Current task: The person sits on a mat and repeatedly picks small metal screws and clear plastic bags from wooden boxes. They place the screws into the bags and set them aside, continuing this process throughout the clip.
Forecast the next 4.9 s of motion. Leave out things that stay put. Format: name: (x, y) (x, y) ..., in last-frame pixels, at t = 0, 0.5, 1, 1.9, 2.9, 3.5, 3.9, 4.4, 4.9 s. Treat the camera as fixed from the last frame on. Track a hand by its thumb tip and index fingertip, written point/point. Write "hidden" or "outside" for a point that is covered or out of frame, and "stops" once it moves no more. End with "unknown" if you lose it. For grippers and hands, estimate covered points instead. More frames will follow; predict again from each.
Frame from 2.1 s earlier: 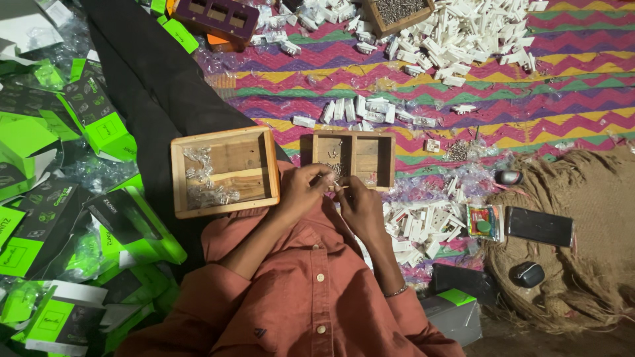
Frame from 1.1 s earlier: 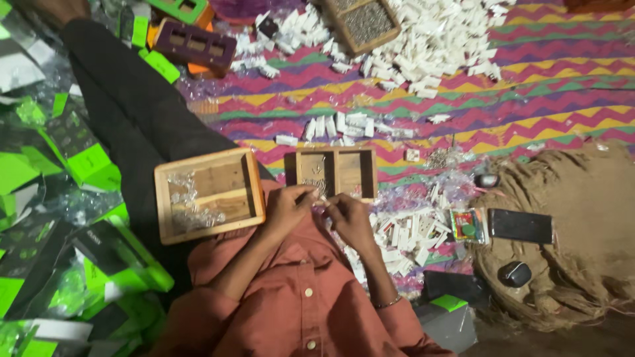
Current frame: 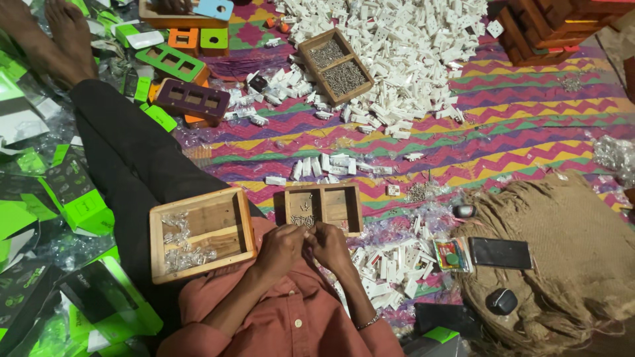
small clear plastic piece: hidden hidden hidden hidden hidden hidden hidden (223, 217) (305, 235)
left hand: (298, 237)/(306, 228) (308, 240)/(309, 231) (311, 232)/(308, 228) (309, 255)/(311, 252) (310, 216)/(310, 210) (331, 253)/(331, 234) (236, 228)/(236, 223) (226, 216)/(224, 214) (303, 225)/(306, 227)
right hand: (307, 233)/(312, 238) (342, 216)/(342, 214) (316, 225)/(317, 230) (385, 207)/(382, 210) (335, 275)/(332, 265) (342, 252)/(337, 246) (342, 254)/(340, 247) (334, 241)/(333, 239) (316, 237)/(315, 237)

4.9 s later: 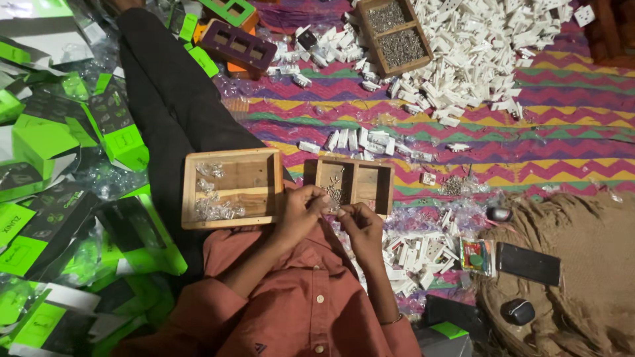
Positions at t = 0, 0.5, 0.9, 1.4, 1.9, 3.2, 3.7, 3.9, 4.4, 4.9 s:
small clear plastic piece: (329, 207) (335, 207) (333, 216) (334, 204) (334, 200) hidden (331, 195) (340, 200) (334, 201) (332, 193)
left hand: (330, 197)/(332, 199) (334, 201)/(334, 202) (336, 201)/(335, 204) (335, 201)/(339, 203) (331, 195)/(332, 197) (336, 219)/(341, 214) (335, 199)/(331, 199) (337, 206)/(333, 209) (342, 203)/(328, 211) (334, 209)/(333, 212)
right hand: (340, 212)/(339, 211) (345, 208)/(341, 216) (336, 216)/(334, 218) (341, 216)/(341, 210) (340, 213)/(338, 205) (337, 203)/(344, 188) (338, 190)/(337, 196) (366, 179)/(359, 188) (339, 197)/(335, 201) (347, 178)/(340, 188)

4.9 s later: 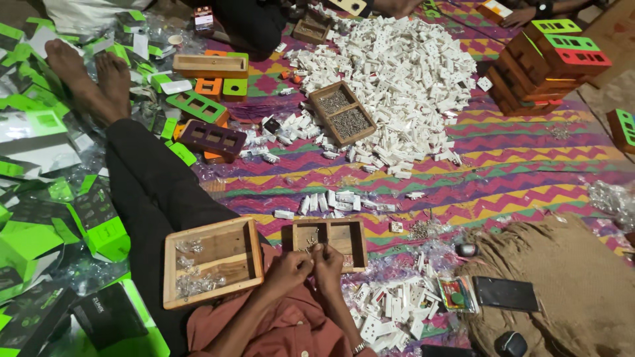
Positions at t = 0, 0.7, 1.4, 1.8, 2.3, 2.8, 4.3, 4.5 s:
left hand: (315, 270)/(315, 273) (320, 246)/(320, 237) (331, 298)/(329, 283) (198, 249)/(201, 243) (199, 249)/(197, 242) (193, 245)/(193, 242) (329, 265)/(327, 263) (331, 268)/(327, 263)
right hand: (324, 238)/(319, 249) (347, 267)/(348, 272) (352, 276)/(355, 274) (334, 280)/(339, 278) (317, 282)/(315, 282) (318, 282)/(315, 278) (330, 268)/(329, 265) (331, 269)/(330, 268)

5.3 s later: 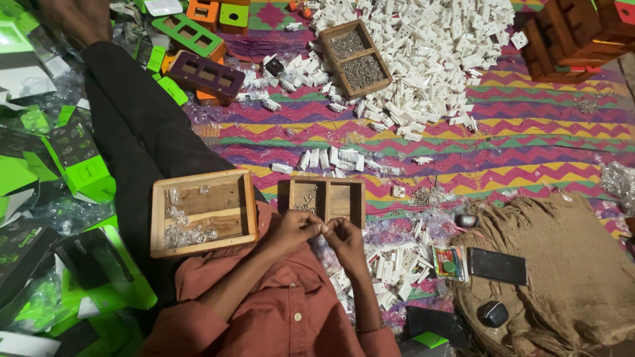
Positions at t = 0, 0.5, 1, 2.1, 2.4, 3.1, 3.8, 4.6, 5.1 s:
small clear plastic piece: (323, 227) (317, 215) (319, 218) (313, 217) (316, 216) (324, 215) hidden hidden hidden
small yellow-handled screwdriver: hidden (328, 229) hidden hidden hidden (335, 242) hidden hidden hidden
left hand: (324, 227)/(326, 226) (318, 213)/(317, 215) (316, 216)/(318, 214) (307, 215)/(313, 211) (314, 224)/(318, 222) (324, 218)/(325, 215) (296, 192)/(298, 197) (305, 210)/(302, 200) (330, 221)/(330, 206)
right hand: (326, 227)/(326, 229) (330, 232)/(334, 216) (327, 228)/(325, 220) (313, 214)/(313, 207) (325, 206)/(326, 200) (328, 214)/(328, 216) (294, 231)/(293, 223) (322, 263)/(328, 263) (329, 236)/(333, 217)

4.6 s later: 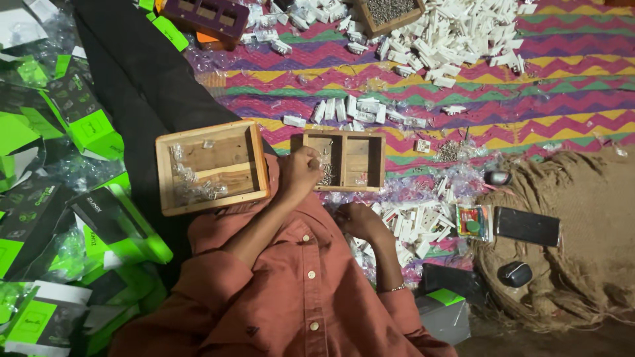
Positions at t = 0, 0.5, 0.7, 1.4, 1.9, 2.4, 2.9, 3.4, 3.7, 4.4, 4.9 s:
left hand: (320, 166)/(317, 155) (346, 178)/(347, 161) (349, 176)/(352, 167) (218, 139)/(218, 139) (330, 175)/(329, 180) (330, 180)/(327, 178) (330, 185)/(329, 181) (337, 190)/(335, 192) (333, 181)/(331, 184) (332, 187)/(334, 187) (333, 182)/(333, 183)
right hand: (338, 219)/(344, 219) (345, 193)/(349, 173) (354, 190)/(352, 186) (344, 206)/(347, 195) (337, 182)/(336, 178) (337, 187)/(337, 183) (339, 187)/(338, 189) (347, 186)/(342, 186) (336, 185)/(341, 193) (345, 177)/(344, 181) (361, 164)/(353, 177)

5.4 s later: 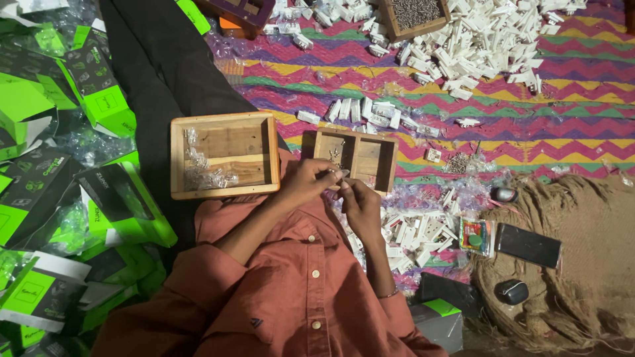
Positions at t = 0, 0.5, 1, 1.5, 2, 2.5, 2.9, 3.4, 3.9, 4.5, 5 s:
small clear plastic piece: (339, 178) (340, 179) (339, 174) (336, 169) (334, 165) hidden hidden hidden hidden hidden hidden
small yellow-handled screwdriver: (343, 203) hidden hidden hidden hidden hidden hidden hidden (360, 211) (367, 203) (366, 186)
left hand: (339, 175)/(340, 174) (332, 178)/(340, 174) (333, 177)/(339, 171) (335, 189)/(345, 184) (335, 167)/(334, 165) (333, 196)/(328, 195) (331, 168)/(338, 146) (336, 165)/(332, 165) (345, 177)/(335, 180) (261, 166)/(256, 159) (268, 163)/(264, 163)
right hand: (344, 184)/(338, 184) (338, 179)/(332, 186) (340, 175)/(335, 170) (361, 160)/(361, 155) (342, 157)/(338, 158) (412, 138)/(397, 151) (402, 175)/(397, 184) (388, 178)/(383, 182) (354, 218)/(356, 217) (358, 206)/(369, 216) (358, 194)/(362, 187)

